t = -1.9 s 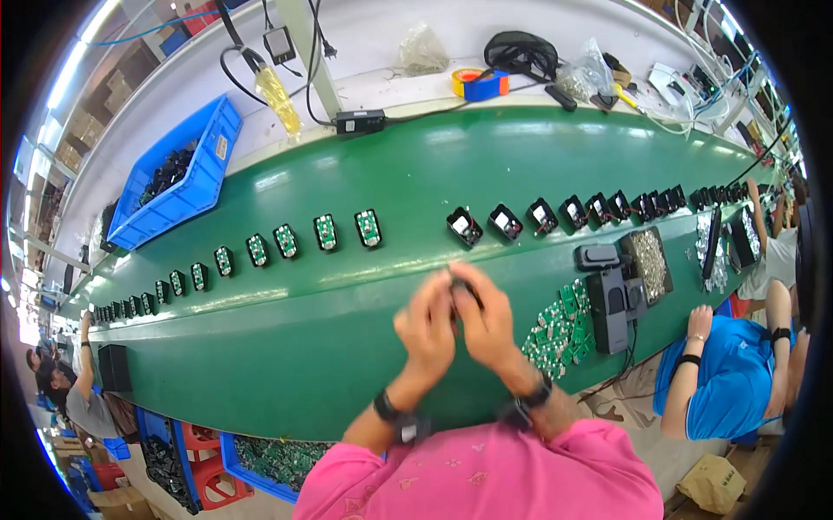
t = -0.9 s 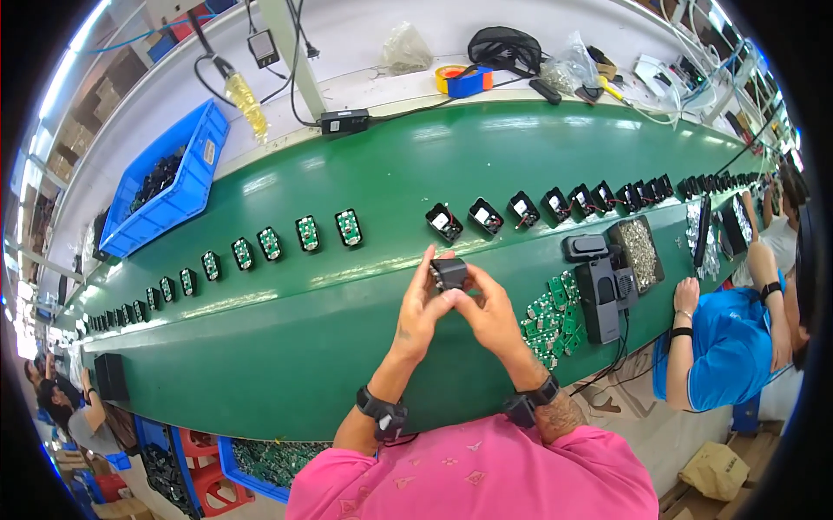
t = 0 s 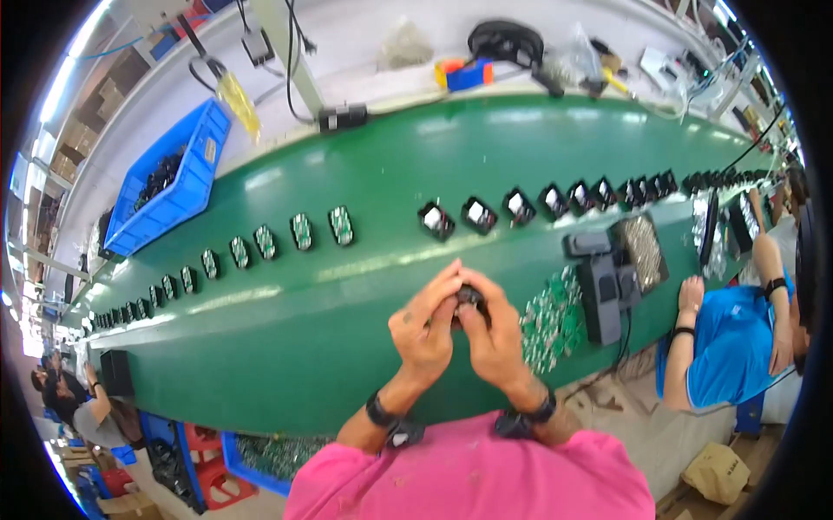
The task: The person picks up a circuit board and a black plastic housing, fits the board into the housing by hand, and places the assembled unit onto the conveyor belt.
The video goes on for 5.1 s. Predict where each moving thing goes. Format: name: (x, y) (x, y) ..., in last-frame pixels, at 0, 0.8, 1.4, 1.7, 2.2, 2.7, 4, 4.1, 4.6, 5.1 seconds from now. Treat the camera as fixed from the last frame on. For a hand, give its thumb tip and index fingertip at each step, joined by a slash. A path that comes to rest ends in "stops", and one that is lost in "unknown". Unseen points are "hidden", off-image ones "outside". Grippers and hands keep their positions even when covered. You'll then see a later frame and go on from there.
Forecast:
black housing with circuit board: (469, 303) (480, 329) (469, 282) (445, 285) (391, 235) (381, 215) stops
black plastic housing: (436, 221) (436, 221) (436, 221) (436, 221) (436, 221) (436, 221) (490, 290) (488, 292) (489, 295) (507, 294)
green circuit board: hidden hidden hidden hidden hidden hidden (489, 316) (485, 316) (505, 317) (495, 306)
left hand: (448, 285)/(455, 269) (471, 335)/(475, 324) (462, 297)/(458, 259) (453, 303)/(437, 247) (404, 230)/(382, 234) (444, 231)/(397, 193) (484, 310)/(492, 302) (484, 305)/(489, 300) (491, 311)/(494, 307) (495, 320)/(486, 275)
right hand: (462, 307)/(465, 270) (475, 347)/(472, 299) (471, 300)/(473, 255) (465, 319)/(459, 273) (507, 328)/(510, 295) (564, 288)/(581, 272) (500, 323)/(496, 286) (503, 319)/(493, 292) (514, 312)/(512, 294) (507, 303)/(514, 297)

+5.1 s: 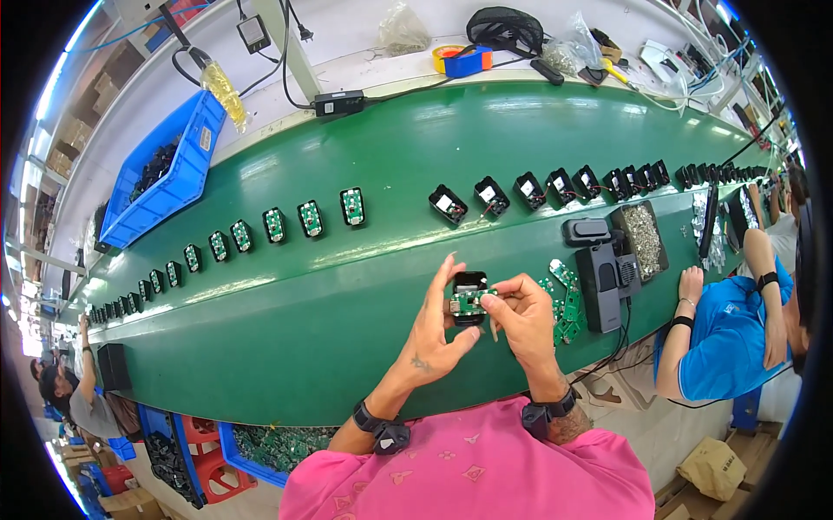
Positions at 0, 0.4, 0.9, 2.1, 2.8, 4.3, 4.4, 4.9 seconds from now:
black plastic housing: (469, 294) (472, 297) (461, 273) (482, 275) (470, 274) (490, 276) stops
green circuit board: (471, 303) (463, 307) (466, 290) (481, 296) (473, 290) (491, 280) stops
left hand: (470, 318)/(461, 270) (469, 308)/(464, 270) (461, 295)/(447, 255) (467, 303)/(474, 261) (468, 301)/(459, 255) (480, 288)/(482, 255) (479, 281)/(480, 254) (481, 275)/(482, 251)
right hand: (484, 300)/(492, 294) (478, 302)/(478, 285) (480, 304)/(483, 301) (487, 306)/(492, 310) (484, 290)/(487, 289) (497, 289)/(511, 298) (498, 285)/(505, 279) (502, 282)/(495, 243)

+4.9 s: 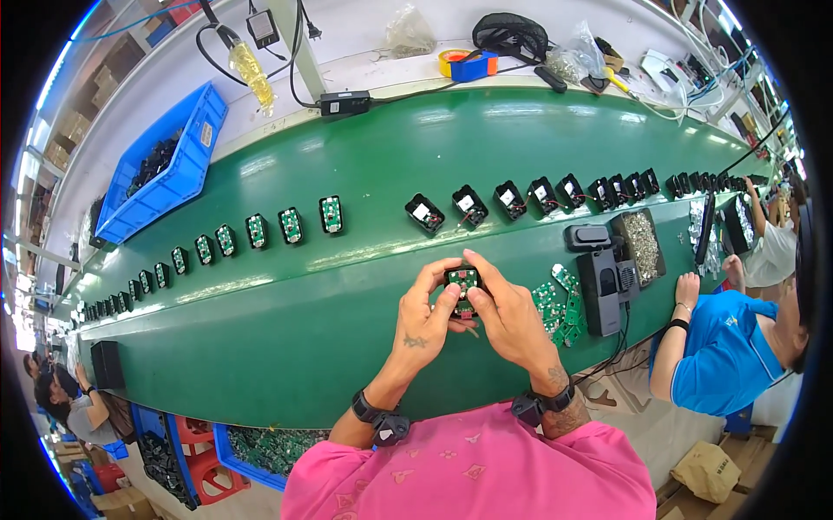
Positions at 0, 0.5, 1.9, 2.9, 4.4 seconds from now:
black plastic housing: (462, 291) (466, 288) (382, 216) stops
black plastic housing: (424, 213) (424, 213) (431, 235) (489, 296) (527, 297)
green circuit board: (462, 291) (466, 288) (382, 215) stops
green circuit board: hidden hidden (571, 268) (494, 294) (506, 300)
left hand: (454, 286)/(458, 262) (457, 281)/(458, 258) (444, 238)/(434, 210) (502, 306)/(501, 299) (526, 297)/(520, 265)
right hand: (476, 293)/(470, 253) (475, 289)/(471, 251) (578, 273)/(574, 269) (516, 307)/(509, 297) (517, 291)/(512, 287)

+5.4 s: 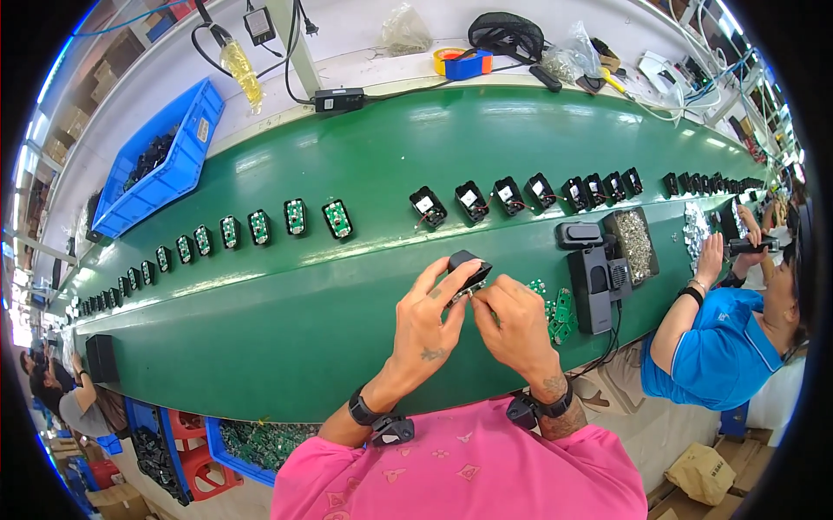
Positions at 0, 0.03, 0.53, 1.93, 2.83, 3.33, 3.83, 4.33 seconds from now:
black plastic housing: (469, 270) (468, 271) (467, 280) (476, 275) (479, 285) (435, 266) (448, 265) (476, 304)
green circuit board: (465, 294) (464, 294) (470, 294) (483, 295) (479, 289) (462, 275) (446, 262) (467, 306)
left hand: (464, 299)/(474, 261) (463, 299)/(474, 261) (466, 306)/(469, 260) (471, 294)/(473, 252) (468, 282)/(471, 258) (427, 282)/(422, 255) (428, 250)/(433, 237) (455, 287)/(477, 286)
right hand: (478, 303)/(484, 303) (477, 303)/(483, 303) (476, 288)/(480, 294) (489, 290)/(493, 307) (483, 282)/(480, 249) (438, 278)/(434, 236) (453, 260)/(446, 221) (485, 335)/(478, 279)

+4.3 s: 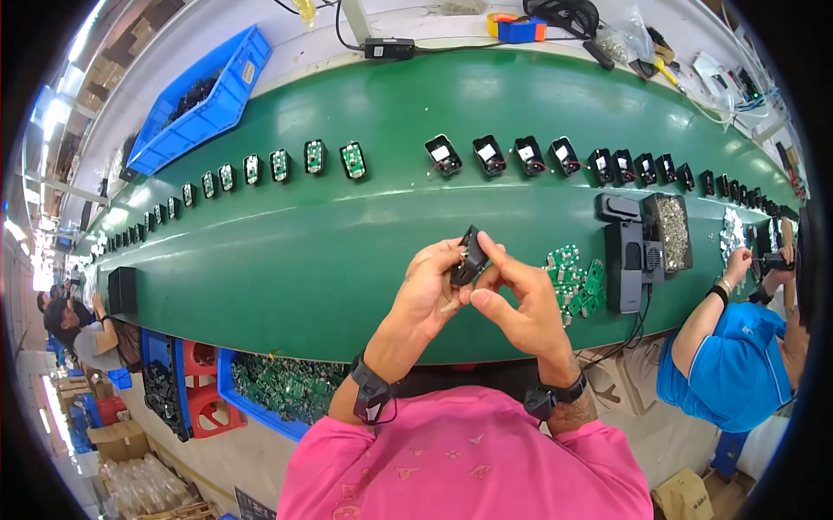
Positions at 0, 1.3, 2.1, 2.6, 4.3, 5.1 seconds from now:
black plastic housing: (470, 259) (393, 156) stops
black plastic housing: (442, 155) (441, 163) (510, 263) (478, 260) (508, 273) (511, 273)
green circuit board: (461, 260) (394, 155) stops
green circuit board: hidden (568, 263) (493, 314) (507, 291) (506, 274) (506, 274)
left hand: (458, 243)/(481, 246) (452, 185)/(422, 138) (483, 301)/(513, 233) (484, 283)/(487, 278) (495, 290)/(492, 244) (498, 285)/(493, 246)
right hand: (476, 295)/(478, 235) (562, 265)/(582, 251) (496, 322)/(489, 300) (520, 290)/(515, 268) (513, 282)/(517, 267) (509, 290)/(511, 282)

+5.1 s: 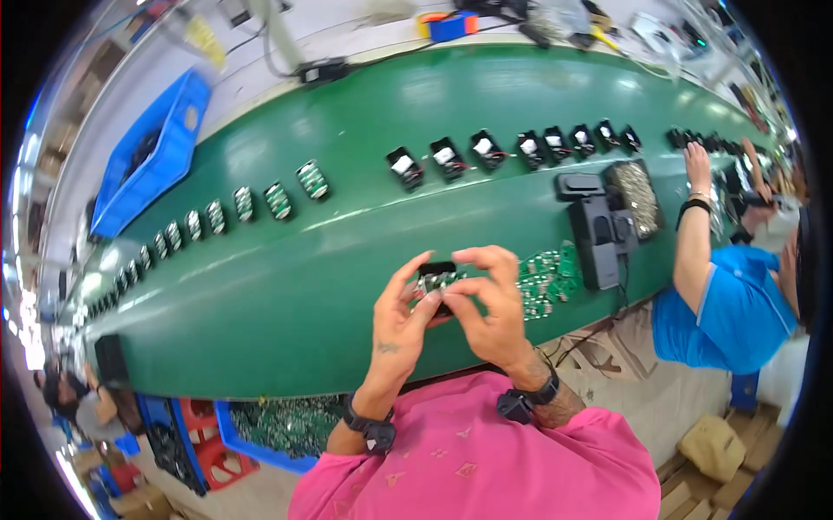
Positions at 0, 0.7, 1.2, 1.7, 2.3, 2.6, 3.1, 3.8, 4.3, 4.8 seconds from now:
black plastic housing: (437, 285) (438, 276) (435, 271) (441, 271) (428, 271) (438, 268) (452, 260) (454, 268) (445, 266) (432, 260)
green circuit board: (440, 282) (445, 285) (444, 287) (451, 290) (436, 271) (434, 293) (457, 292) (454, 270) (445, 267) (433, 262)
left hand: (435, 295)/(423, 255) (437, 299)/(425, 257) (436, 300)/(429, 260) (441, 301)/(435, 265) (430, 290)/(413, 251) (436, 296)/(427, 253) (445, 287)/(446, 251) (443, 269)/(436, 239) (433, 265)/(427, 239) (423, 260)/(418, 236)
right hand: (445, 299)/(446, 291) (456, 300)/(457, 293) (460, 297)/(462, 293) (463, 297)/(468, 297) (452, 283)/(458, 279) (445, 304)/(450, 292) (462, 286)/(474, 295) (458, 264)/(455, 233) (452, 262)/(441, 227) (440, 258)/(429, 225)

